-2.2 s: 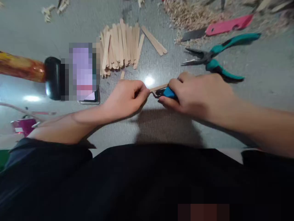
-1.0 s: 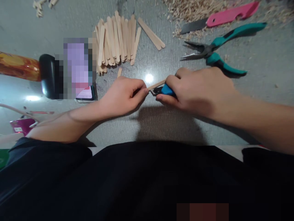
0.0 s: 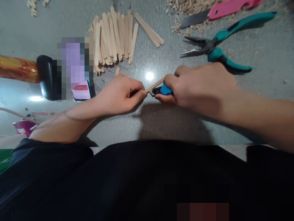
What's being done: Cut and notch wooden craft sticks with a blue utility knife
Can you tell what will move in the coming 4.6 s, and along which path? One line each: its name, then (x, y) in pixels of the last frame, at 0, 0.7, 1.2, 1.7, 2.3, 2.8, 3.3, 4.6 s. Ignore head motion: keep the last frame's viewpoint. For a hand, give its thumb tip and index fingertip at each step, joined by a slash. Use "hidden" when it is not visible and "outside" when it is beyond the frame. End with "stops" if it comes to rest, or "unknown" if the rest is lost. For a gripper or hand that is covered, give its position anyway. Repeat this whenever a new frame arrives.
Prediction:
blue utility knife: (167, 90) (198, 95) (229, 105) (229, 108) (189, 89) (174, 89) (172, 89) (170, 87)
left hand: (145, 94)/(135, 102) (144, 93)/(137, 102) (144, 94)/(137, 103) (144, 94)/(136, 102) (144, 92)/(136, 102) (146, 92)/(141, 100) (147, 92)/(141, 101) (148, 94)/(137, 103)
right hand: (159, 94)/(172, 87) (177, 76)/(185, 95) (182, 95)/(203, 97) (191, 92)/(219, 105) (168, 109)/(181, 85) (159, 94)/(174, 87) (157, 95)/(174, 87) (152, 95)/(171, 88)

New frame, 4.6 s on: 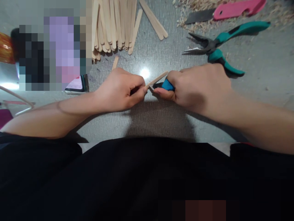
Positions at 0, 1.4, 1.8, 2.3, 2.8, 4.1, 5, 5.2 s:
blue utility knife: (169, 85) (170, 86) (170, 86) (171, 86) (174, 86) (190, 83) (218, 99) (214, 113)
wooden craft stick: (154, 82) (155, 84) (154, 84) (155, 84) (155, 85) (155, 98) (139, 75) (150, 101)
left hand: (147, 89)/(135, 98) (145, 91)/(136, 97) (145, 93)/(135, 97) (144, 93)/(135, 97) (146, 91)/(135, 97) (146, 98)/(134, 104) (137, 35)/(125, 57) (159, 93)/(143, 91)
right hand: (150, 91)/(168, 86) (153, 96)/(176, 90) (152, 96)/(183, 88) (152, 95)/(179, 89) (153, 99)/(179, 88) (153, 97)/(165, 92) unknown

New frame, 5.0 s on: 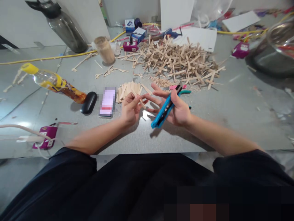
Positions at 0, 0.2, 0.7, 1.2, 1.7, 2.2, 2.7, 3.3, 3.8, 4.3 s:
blue utility knife: (165, 107) (168, 113) (168, 107) (167, 122) (164, 110) (163, 121) (162, 118) (162, 118) stops
wooden craft stick: (143, 105) (147, 114) (145, 114) (144, 116) (142, 108) (147, 104) (149, 106) (150, 106) (150, 102) (152, 105)
left hand: (143, 94)/(138, 100) (150, 109)/(144, 112) (148, 117)/(145, 119) (145, 120)/(145, 119) (145, 99)/(140, 104) (154, 105)/(148, 109) (155, 108)/(153, 113) (153, 109)/(151, 114) (153, 107)/(150, 115) (152, 109)/(151, 117)
right hand: (171, 87)/(154, 94) (171, 90)/(151, 96) (170, 86)/(152, 93) (163, 97)/(145, 107) (158, 92)/(150, 105) (150, 108)/(152, 110) (151, 104)/(153, 111) (152, 104)/(152, 111) (150, 108)/(152, 111) (150, 107)/(152, 113)

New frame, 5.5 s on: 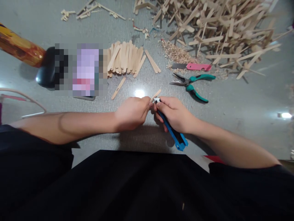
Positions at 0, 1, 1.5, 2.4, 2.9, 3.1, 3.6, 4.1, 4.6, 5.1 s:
blue utility knife: (171, 126) (173, 117) (171, 119) (170, 122) (170, 122) (169, 123) (169, 125) (172, 126) (172, 119) (170, 116)
left hand: (148, 104)/(145, 108) (156, 99)/(147, 111) (152, 99)/(146, 110) (152, 102)/(151, 94) (154, 100)/(151, 96) (153, 101)/(151, 98) (150, 104)/(149, 97) (148, 107)/(148, 97) (154, 102)/(151, 97) (158, 99)/(151, 94)
right hand: (155, 104)/(156, 111) (153, 98)/(157, 107) (152, 100)/(156, 107) (154, 102)/(157, 107) (154, 102)/(156, 108) (154, 103)/(157, 109) (151, 103)/(157, 110) (152, 103)/(156, 110) (151, 101)/(156, 109) (153, 95)/(156, 104)

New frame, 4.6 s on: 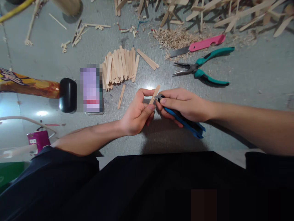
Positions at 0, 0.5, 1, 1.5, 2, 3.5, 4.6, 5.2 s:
blue utility knife: (181, 118) (179, 115) (177, 121) (177, 121) (178, 121) (182, 123) (176, 121) (179, 128)
right hand: (154, 103)/(161, 110) (154, 97)/(160, 105) (156, 106)/(162, 113) (155, 104)/(161, 110) (156, 103)/(161, 111) (153, 107)/(163, 113) (155, 104)/(163, 110) (155, 107)/(165, 113)

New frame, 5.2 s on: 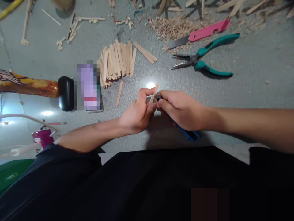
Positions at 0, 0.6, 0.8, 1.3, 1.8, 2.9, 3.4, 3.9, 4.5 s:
blue utility knife: (178, 123) (185, 128) (187, 122) (181, 113) (178, 116) (186, 121) (181, 115) (175, 115) (175, 116)
right hand: (154, 103)/(164, 108) (157, 103)/(166, 111) (152, 103)/(163, 110) (154, 97)/(160, 104) (156, 98)/(159, 105) (149, 102)/(164, 111) (151, 98)/(159, 104) (151, 94)/(161, 103) (153, 99)/(163, 105)

